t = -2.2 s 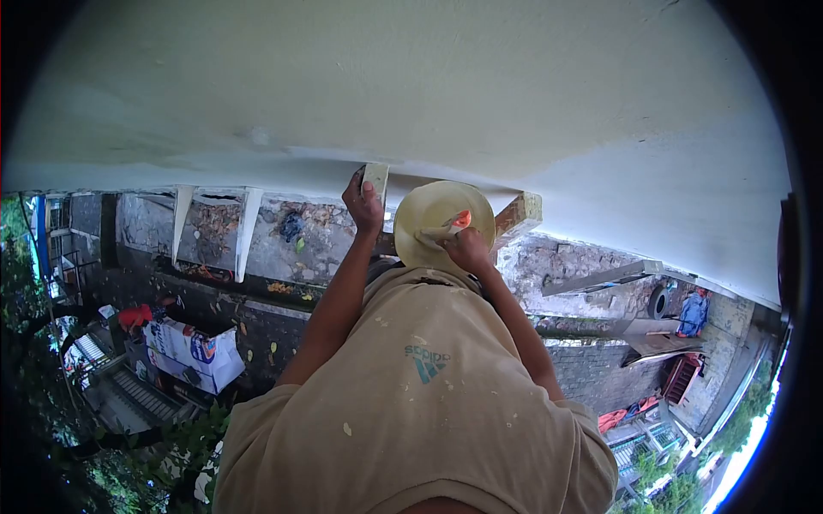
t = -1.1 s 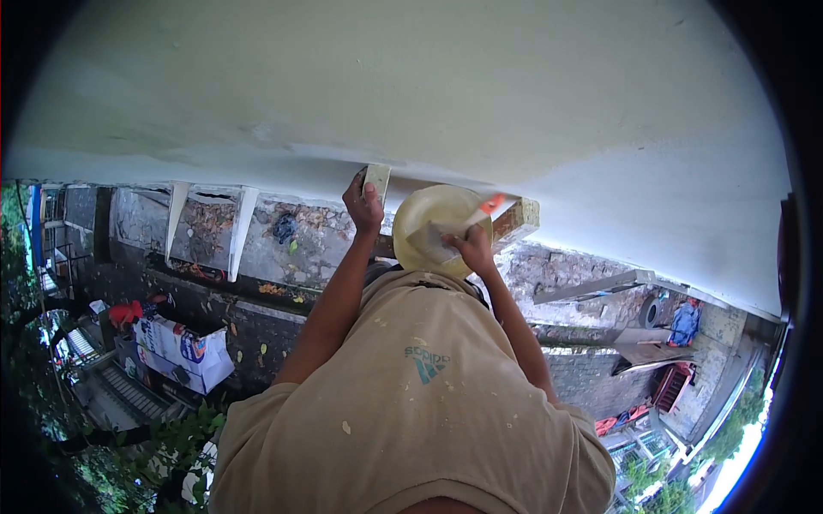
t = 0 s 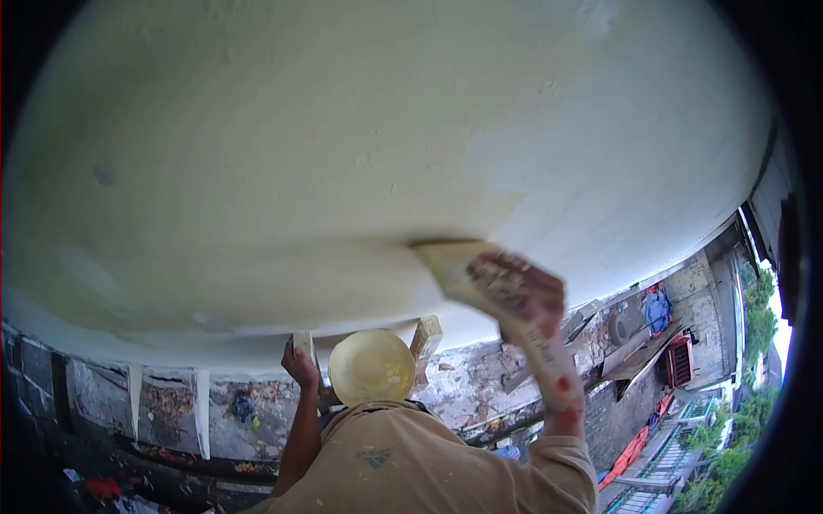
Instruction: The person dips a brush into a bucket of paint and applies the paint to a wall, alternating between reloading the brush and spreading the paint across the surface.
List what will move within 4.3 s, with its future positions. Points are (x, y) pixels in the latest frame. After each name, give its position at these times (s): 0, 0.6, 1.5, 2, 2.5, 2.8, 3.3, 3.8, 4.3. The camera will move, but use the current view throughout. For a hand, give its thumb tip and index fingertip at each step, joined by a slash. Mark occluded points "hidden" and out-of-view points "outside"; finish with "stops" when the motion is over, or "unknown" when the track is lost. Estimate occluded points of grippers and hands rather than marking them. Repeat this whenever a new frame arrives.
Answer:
wide paintbrush with orange-tipped handle: (495, 298) (469, 312) (372, 373) (371, 373) (372, 380) (386, 363) (418, 355) (622, 254) (534, 290)
right hand: (480, 299)/(483, 282) (468, 324)/(463, 306) (373, 380)/(376, 372) (375, 377)/(377, 370) (377, 383)/(376, 376) (387, 369)/(387, 363) (436, 357)/(426, 347) (610, 262)/(632, 247) (534, 293)/(539, 278)

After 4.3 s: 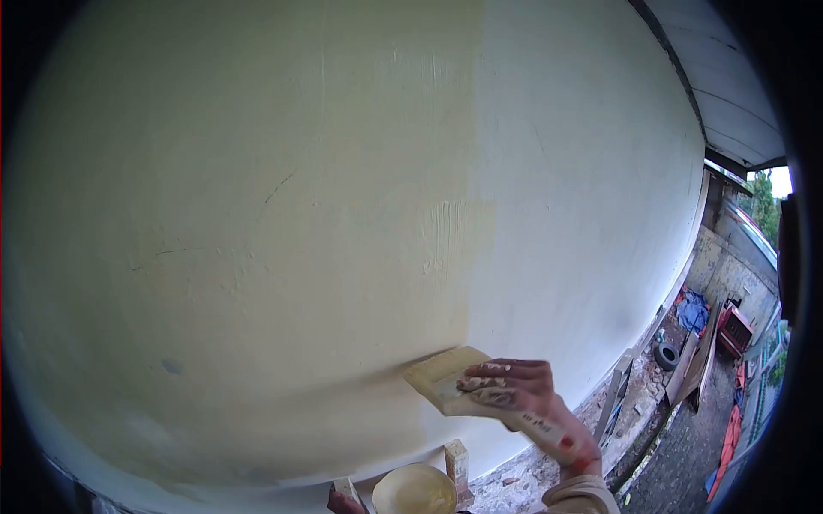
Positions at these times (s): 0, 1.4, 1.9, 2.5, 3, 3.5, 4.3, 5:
wide paintbrush with orange-tipped handle: (478, 396) (485, 226) (460, 366) (443, 439) (463, 445) (465, 379) (449, 424) (479, 382)
right hand: (481, 397)/(478, 387) (489, 250)/(491, 235) (456, 383)/(444, 370) (451, 445)/(442, 441) (486, 438)/(483, 424) (488, 403)/(495, 384) (459, 434)/(466, 426) (490, 401)/(494, 386)

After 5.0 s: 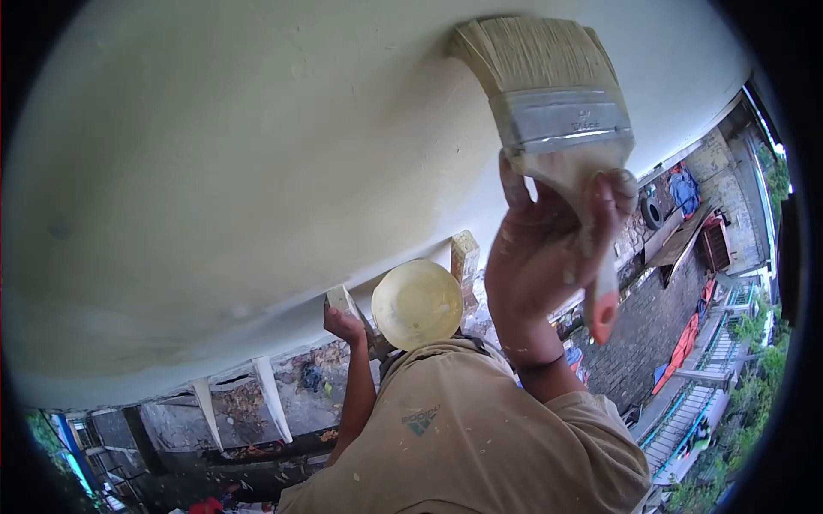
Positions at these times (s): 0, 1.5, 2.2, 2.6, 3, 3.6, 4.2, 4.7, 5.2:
wide paintbrush with orange-tipped handle: (568, 148) (573, 147) (530, 203) (465, 274) (521, 211) (490, 242) (490, 264) (478, 260) (473, 273)
right hand: (590, 187)/(591, 163) (624, 190)/(618, 167) (557, 229)/(556, 213) (472, 274)/(474, 269) (535, 239)/(536, 230) (502, 251)/(503, 246) (503, 266)/(502, 259) (491, 265)/(488, 254) (492, 280)/(489, 268)

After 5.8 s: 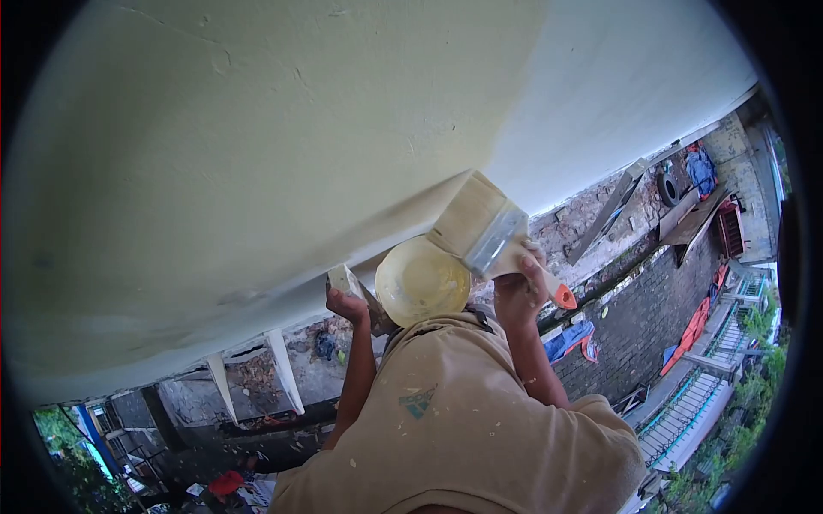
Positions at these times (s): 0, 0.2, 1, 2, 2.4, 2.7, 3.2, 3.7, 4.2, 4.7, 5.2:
wide paintbrush with orange-tipped handle: (498, 244) (477, 246) (470, 242) (486, 220) (474, 250) (494, 212) (463, 248) (469, 241) (496, 204) (475, 252) hidden
right hand: (522, 257)/(518, 238) (491, 255)/(490, 240) (482, 250)/(482, 244) (502, 227)/(500, 220) (488, 256)/(488, 249) (521, 235)/(521, 224) (468, 264)/(474, 251) (486, 271)/(475, 246) (511, 238)/(512, 231) (488, 271)/(476, 260) unknown

